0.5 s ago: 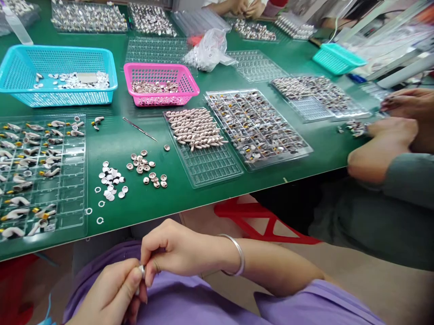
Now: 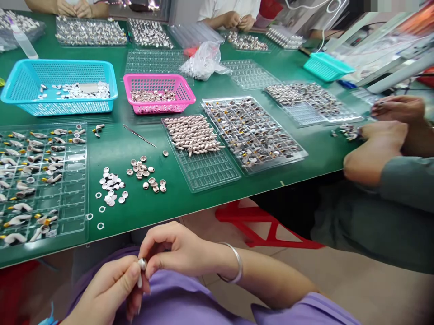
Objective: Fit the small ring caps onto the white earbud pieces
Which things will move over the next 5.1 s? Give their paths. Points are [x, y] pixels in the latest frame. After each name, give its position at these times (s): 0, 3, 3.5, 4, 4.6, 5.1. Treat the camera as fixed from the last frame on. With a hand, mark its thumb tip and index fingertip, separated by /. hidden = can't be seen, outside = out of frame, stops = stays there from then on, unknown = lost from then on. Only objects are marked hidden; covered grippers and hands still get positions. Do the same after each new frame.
white earbud piece with cap: [141, 268] [182, 147] hidden hidden hidden hidden
white earbud piece with yellow tab: hidden hidden hidden [54, 187] [127, 229] [129, 232]
right hand: [143, 278]/[144, 267] [187, 151]/[187, 147] [155, 196]/[148, 198] [146, 213]/[137, 214] [125, 236]/[120, 227] [131, 236]/[128, 235]

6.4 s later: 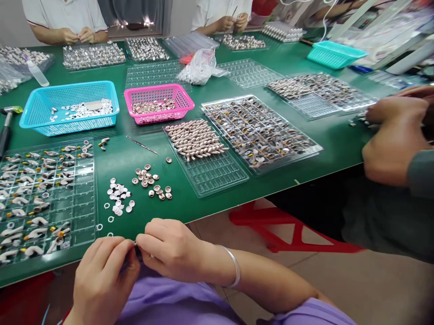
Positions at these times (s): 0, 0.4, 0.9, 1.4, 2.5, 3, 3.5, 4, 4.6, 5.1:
white earbud piece with yellow tab: [136, 246] [138, 249] [149, 251] [158, 231] [156, 245] [150, 241] [149, 242] [149, 242] [154, 244] [158, 243]
small white ring: hidden hidden [136, 256] [132, 273] [128, 234] [136, 245] [136, 246] [137, 248] [141, 250] [146, 244]
left hand: [129, 248]/[135, 247] [130, 250]/[133, 258] [131, 254]/[132, 265] [121, 251]/[128, 255] [131, 238]/[135, 227] [137, 250]/[136, 243] [135, 250]/[138, 244] [133, 257]/[127, 239] [138, 254]/[124, 239] [148, 242]/[134, 229]
right hand: [141, 245]/[148, 255] [143, 248]/[149, 258] [143, 254]/[143, 261] [153, 234]/[154, 238] [149, 252]/[148, 253] [142, 246]/[147, 248] [141, 246]/[146, 249] [139, 249]/[144, 248] [145, 254]/[146, 252] [153, 249]/[154, 249]

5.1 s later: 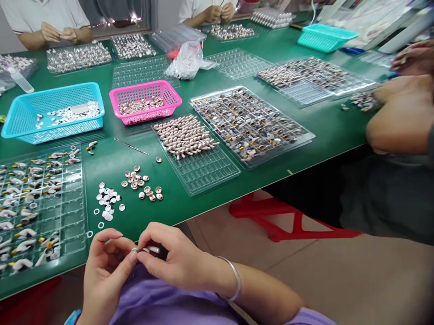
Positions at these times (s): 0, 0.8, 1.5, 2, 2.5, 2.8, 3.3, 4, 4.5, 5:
white earbud piece with yellow tab: [146, 249] [163, 213] [153, 241] [146, 240] [144, 241] [143, 241] [145, 241] [144, 244] [145, 240] [145, 248]
small white ring: [134, 251] [154, 215] [140, 243] [134, 244] hidden hidden hidden hidden hidden hidden
small round metallic cap: hidden hidden [133, 225] [131, 246] [131, 246] [131, 246] [131, 248] [132, 250] [131, 250] [131, 259]
left hand: [136, 249]/[122, 236] [139, 194]/[140, 198] [131, 234]/[135, 224] [135, 252]/[132, 241] [134, 252]/[132, 242] [134, 254]/[133, 244] [133, 257]/[130, 246] [131, 259]/[132, 251] [127, 257]/[132, 251] [128, 259]/[135, 257]
right hand: [140, 256]/[142, 256] [157, 215]/[159, 218] [148, 247]/[147, 248] [141, 245]/[144, 248] [137, 246]/[141, 250] [136, 247]/[141, 250] [135, 248]/[141, 250] [137, 250]/[142, 254] [133, 252]/[136, 246] [131, 259]/[135, 252]

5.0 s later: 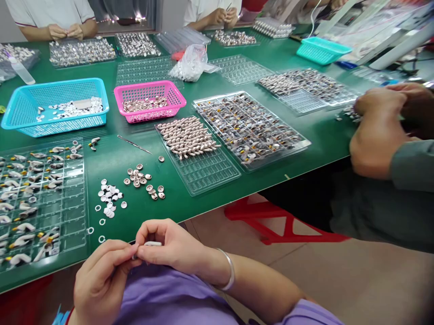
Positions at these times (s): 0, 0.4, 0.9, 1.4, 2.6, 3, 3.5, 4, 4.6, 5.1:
white earbud piece with yellow tab: [149, 245] [144, 241] [138, 252] [149, 258] [139, 258] [135, 252] [135, 250] [136, 245] [137, 247] [138, 248]
small round metallic cap: [134, 255] [131, 245] [134, 255] [149, 258] [142, 260] [141, 256] [141, 255] [140, 251] [140, 254] [141, 255]
left hand: [130, 256]/[139, 254] [134, 250]/[133, 242] [135, 254]/[137, 252] [146, 257]/[150, 253] [133, 252]/[144, 242] [132, 254]/[130, 248] [131, 255]/[128, 240] [131, 254]/[131, 255] [136, 254]/[133, 263] [137, 251]/[134, 258]
right hand: [134, 255]/[139, 249] [129, 250]/[134, 247] [133, 257]/[136, 254] [150, 267]/[140, 256] [147, 276]/[138, 252] [143, 276]/[138, 249] [139, 279]/[139, 248] [136, 276]/[143, 246] [135, 282]/[143, 248] [137, 278]/[142, 250]

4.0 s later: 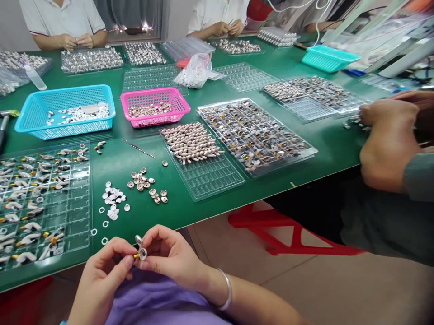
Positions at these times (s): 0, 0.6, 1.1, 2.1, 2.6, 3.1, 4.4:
white earbud piece with yellow tab: [139, 247] [140, 249] [141, 251] [142, 252] [144, 255] [142, 257] [139, 258]
left hand: [134, 256]/[134, 258] [139, 256]/[136, 265] [140, 253]/[137, 260] [145, 256]/[136, 264] [146, 258]/[136, 260] [137, 263]/[143, 262] [139, 259]/[141, 257]
right hand: [139, 278]/[146, 249] [137, 283]/[145, 251] [139, 280]/[145, 252] [140, 274]/[148, 256] [141, 284]/[142, 256] [144, 257]/[144, 260] [142, 267]/[139, 260]

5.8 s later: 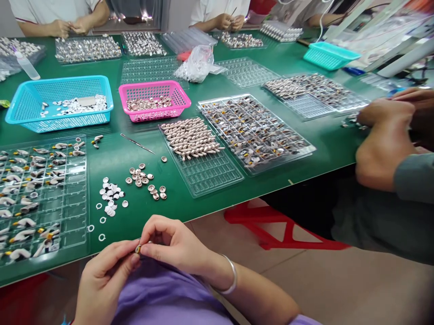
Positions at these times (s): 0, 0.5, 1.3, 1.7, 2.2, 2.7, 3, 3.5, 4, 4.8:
white earbud piece with yellow tab: [138, 249] [137, 251] [134, 256] [134, 255] [134, 255] [135, 257] [136, 258] [137, 261] [137, 264] [139, 264]
small round metallic cap: [138, 250] [136, 253] [134, 257] [134, 256] [134, 255] [135, 257] [136, 256] [137, 259] [137, 262] [139, 262]
left hand: [139, 258]/[140, 245] [135, 260]/[138, 249] [128, 258]/[135, 254] [129, 259]/[137, 251] [133, 260]/[136, 254] [137, 261]/[137, 263] [139, 259]/[141, 287] [141, 261]/[140, 292] [139, 261]/[140, 295] [141, 265]/[145, 295]
right hand: [136, 258]/[144, 249] [132, 258]/[141, 249] [136, 267]/[135, 259] [141, 260]/[131, 261] [142, 261]/[132, 259] [142, 263]/[134, 260] [138, 267]/[138, 257] [139, 273]/[144, 256] [138, 274]/[145, 257] [140, 271]/[143, 256]

